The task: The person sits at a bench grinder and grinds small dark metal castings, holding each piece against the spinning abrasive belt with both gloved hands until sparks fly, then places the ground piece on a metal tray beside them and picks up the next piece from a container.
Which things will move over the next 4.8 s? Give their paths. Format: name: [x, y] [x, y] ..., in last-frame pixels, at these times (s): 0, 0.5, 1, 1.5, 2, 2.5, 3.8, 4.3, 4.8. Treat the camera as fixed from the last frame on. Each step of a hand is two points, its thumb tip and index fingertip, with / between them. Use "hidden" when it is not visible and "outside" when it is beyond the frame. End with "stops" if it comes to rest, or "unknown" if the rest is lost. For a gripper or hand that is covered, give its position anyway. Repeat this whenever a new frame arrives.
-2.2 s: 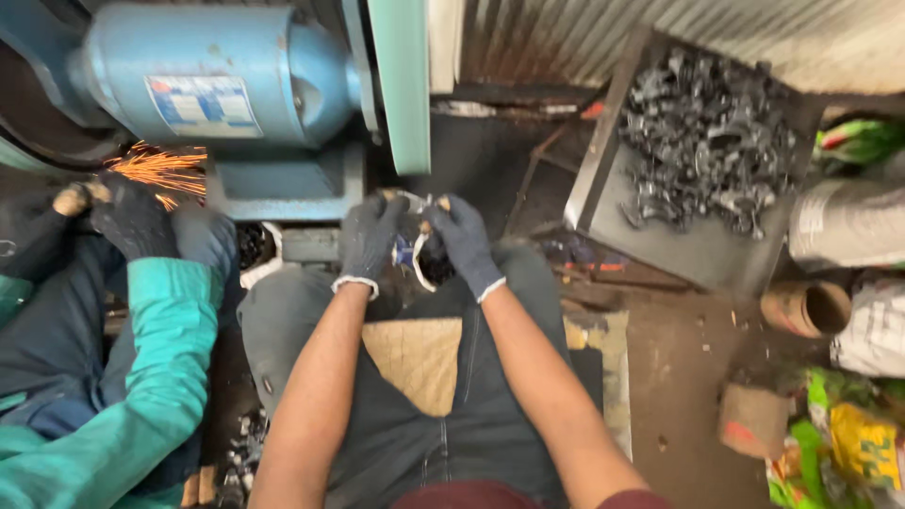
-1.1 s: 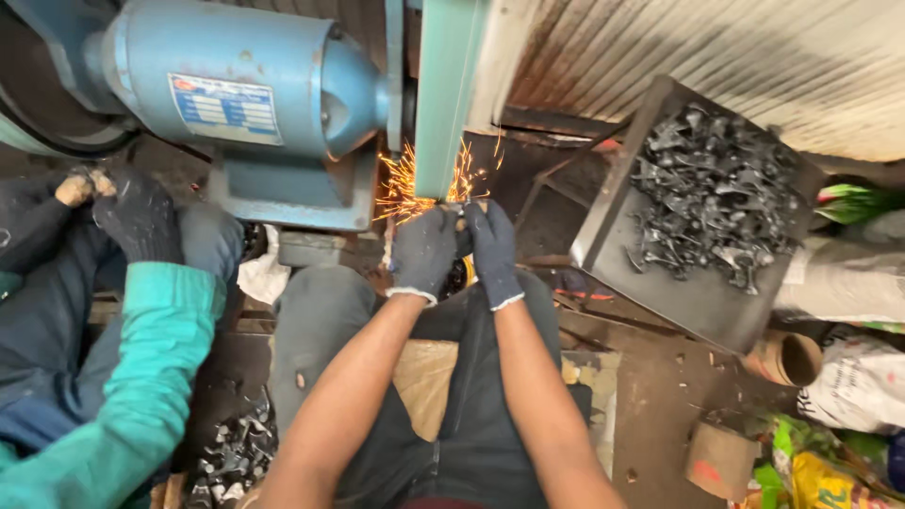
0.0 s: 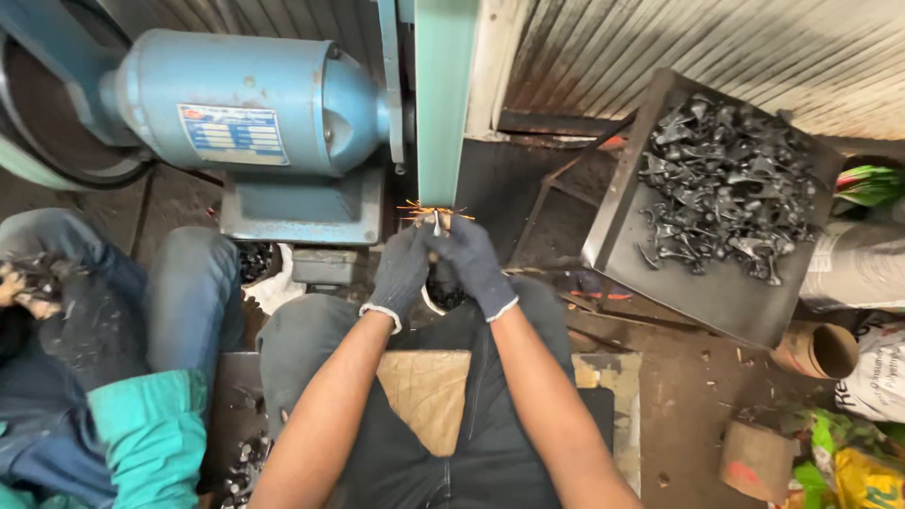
small dark metal casting: [437, 223] [446, 238] [442, 224] [441, 222] [455, 232] [456, 215] hidden hidden hidden
small dark metal casting: [652, 253] [652, 253] [652, 253] [652, 253] [652, 253] [652, 253] [471, 276] [435, 245] [453, 215]
left hand: [424, 228]/[430, 241] [437, 241]/[431, 246] [429, 222]/[426, 228] [427, 223]/[435, 229] [449, 249]/[441, 255] [457, 221]/[458, 230] [469, 273]/[467, 245] [427, 236]/[413, 242] [447, 218]/[440, 231]
right hand: [426, 243]/[419, 230] [440, 262]/[435, 225] [434, 244]/[430, 216] [432, 231]/[427, 221] [459, 241]/[461, 217] [465, 185]/[467, 173] [475, 270]/[464, 265] [438, 235]/[430, 234] [464, 223]/[458, 218]

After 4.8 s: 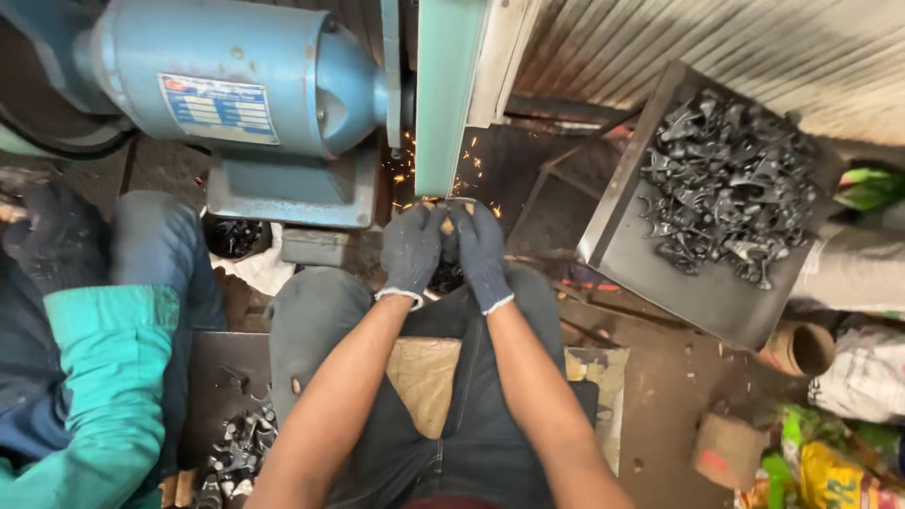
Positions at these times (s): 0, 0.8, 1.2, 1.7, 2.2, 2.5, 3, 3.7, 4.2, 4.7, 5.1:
small dark metal casting: [450, 204] [448, 204] [452, 231] [430, 207] [451, 205] [445, 229] [423, 214] [436, 204] [449, 234] [448, 244] [434, 206]
left hand: [444, 206]/[435, 219] [447, 204]/[440, 205] [449, 235]/[431, 237] [424, 208]/[430, 218] [446, 204]/[439, 211] [435, 242]/[426, 232] [417, 216]/[410, 221] [435, 211]/[429, 222] [443, 229]/[437, 225] [436, 240]/[443, 253] [422, 204]/[425, 216]
right hand: [461, 211]/[455, 206] [463, 209]/[456, 204] [457, 238]/[457, 228] [443, 210]/[441, 214] [459, 211]/[456, 210] [449, 227]/[447, 221] [436, 222]/[431, 220] [457, 205]/[451, 204] [446, 245]/[459, 216] [439, 264]/[431, 227] [427, 210]/[423, 222]

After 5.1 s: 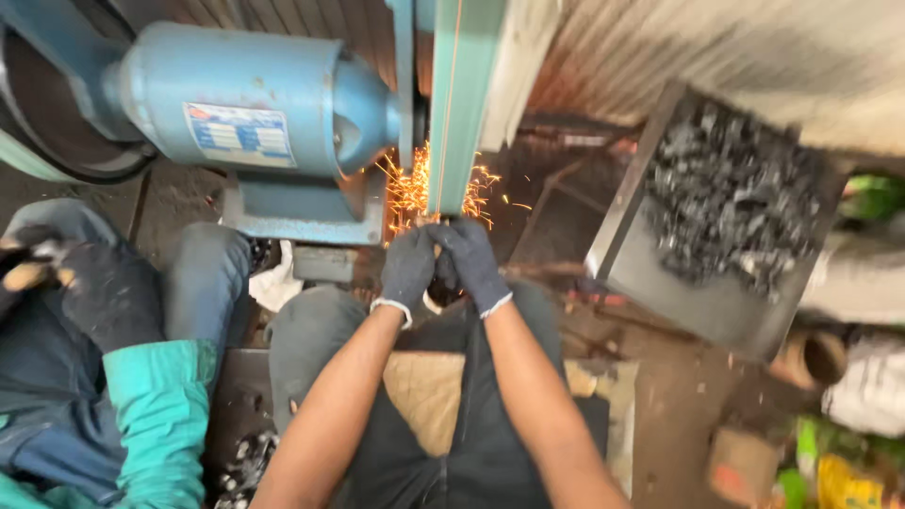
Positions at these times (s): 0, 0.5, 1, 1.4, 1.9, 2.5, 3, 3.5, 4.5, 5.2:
small dark metal casting: [443, 222] [449, 236] [445, 247] [439, 222] [458, 244] [460, 227] hidden hidden hidden hidden
small dark metal casting: [686, 267] [686, 267] [686, 267] [686, 267] [686, 267] [685, 265] [685, 263] [657, 269] [458, 255] [478, 225]
left hand: [430, 220]/[433, 231] [435, 242]/[432, 238] [441, 249]/[434, 260] [433, 226]/[435, 241] [450, 246]/[442, 256] [454, 247]/[461, 235] [477, 294]/[465, 282] [476, 309]/[471, 284] [443, 262]/[430, 250] [463, 228]/[460, 236]
right hand: [435, 226]/[431, 237] [440, 250]/[436, 225] [442, 269]/[435, 233] [434, 228]/[426, 218] [462, 245]/[461, 228] [472, 213]/[472, 198] [677, 273]/[683, 258] [622, 252]/[642, 243] [461, 261]/[452, 253] [484, 233]/[479, 224]

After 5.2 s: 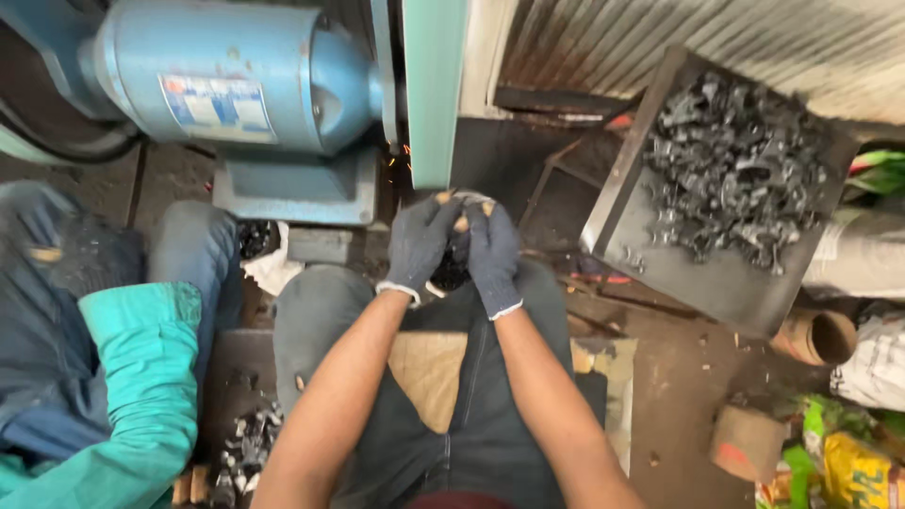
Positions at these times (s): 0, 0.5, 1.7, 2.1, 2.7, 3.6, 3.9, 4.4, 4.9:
small dark metal casting: [468, 199] [435, 199] [440, 203] [449, 197] [428, 196] [457, 200] [451, 231] [440, 221] [436, 202]
left hand: [454, 204]/[452, 213] [426, 200]/[419, 206] [435, 206]/[429, 224] [445, 208]/[439, 205] [425, 207]/[416, 213] [458, 199]/[451, 213] [442, 219]/[436, 215] [432, 220]/[432, 233] [425, 205]/[429, 204]
right hand: [477, 209]/[472, 201] [445, 210]/[439, 202] [450, 219]/[445, 221] [456, 204]/[451, 207] [439, 209]/[435, 214] [478, 197]/[474, 199] [448, 237]/[460, 216] [431, 237]/[426, 211] [432, 216]/[423, 199]

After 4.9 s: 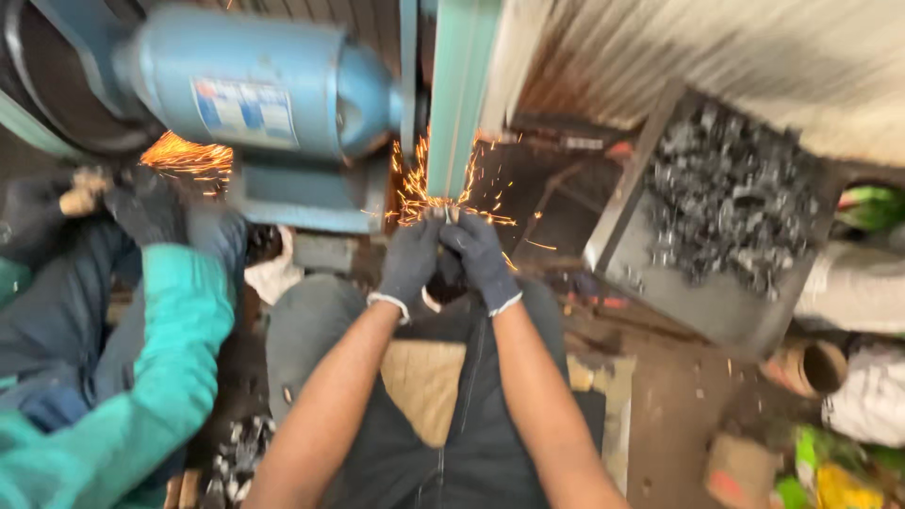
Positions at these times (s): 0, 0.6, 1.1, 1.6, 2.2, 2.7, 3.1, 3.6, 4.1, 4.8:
small dark metal casting: [447, 215] [449, 211] [442, 213] [456, 229] [463, 201] hidden hidden hidden hidden hidden
small dark metal casting: [632, 280] [632, 280] [632, 280] [632, 280] [637, 272] [641, 266] [511, 282] [476, 272] [429, 210] [462, 226]
left hand: [434, 218]/[438, 218] [438, 215]/[425, 219] [435, 215]/[441, 227] [447, 236]/[438, 246] [464, 243]/[474, 220] [477, 283]/[465, 280] [481, 305]/[495, 280] [467, 271]/[463, 247] [416, 216]/[407, 230] [452, 228]/[446, 222]
right hand: [440, 229]/[432, 212] [435, 224]/[435, 208] [440, 228]/[432, 219] [461, 237]/[464, 218] [476, 191]/[481, 173] [629, 279]/[649, 261] [529, 264]/[537, 241] [477, 272]/[464, 263] [431, 221]/[427, 215] [467, 236]/[464, 227]

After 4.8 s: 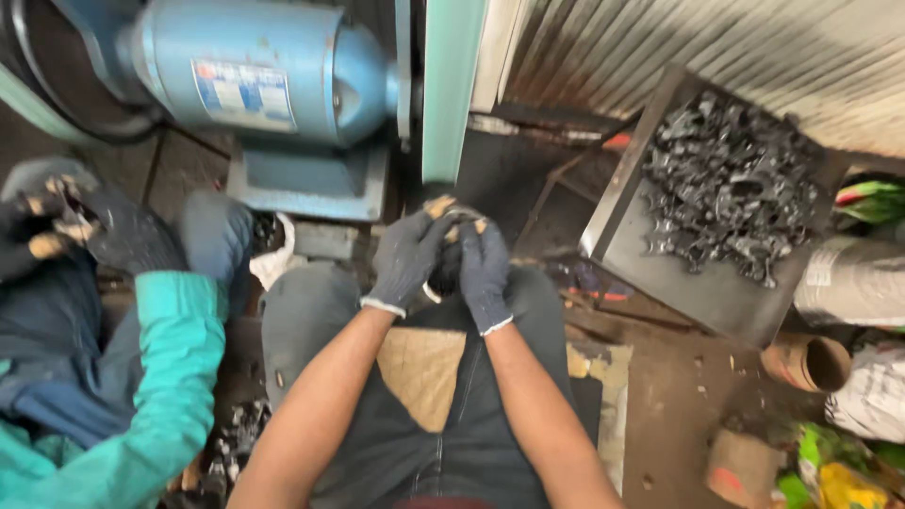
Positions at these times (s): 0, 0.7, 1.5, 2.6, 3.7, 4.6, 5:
small dark metal casting: [461, 213] [465, 221] [454, 204] [434, 197] [442, 241] [449, 215] [439, 201]
left hand: [451, 216]/[445, 210] [457, 225]/[443, 225] [447, 204]/[441, 219] [429, 203]/[423, 206] [441, 227]/[444, 232] [438, 220]/[435, 226] [433, 202]/[421, 209]
right hand: [466, 224]/[464, 216] [473, 227]/[473, 209] [462, 215]/[455, 221] [450, 206]/[447, 205] [437, 251]/[436, 215] [443, 236]/[440, 200] [434, 212]/[434, 201]

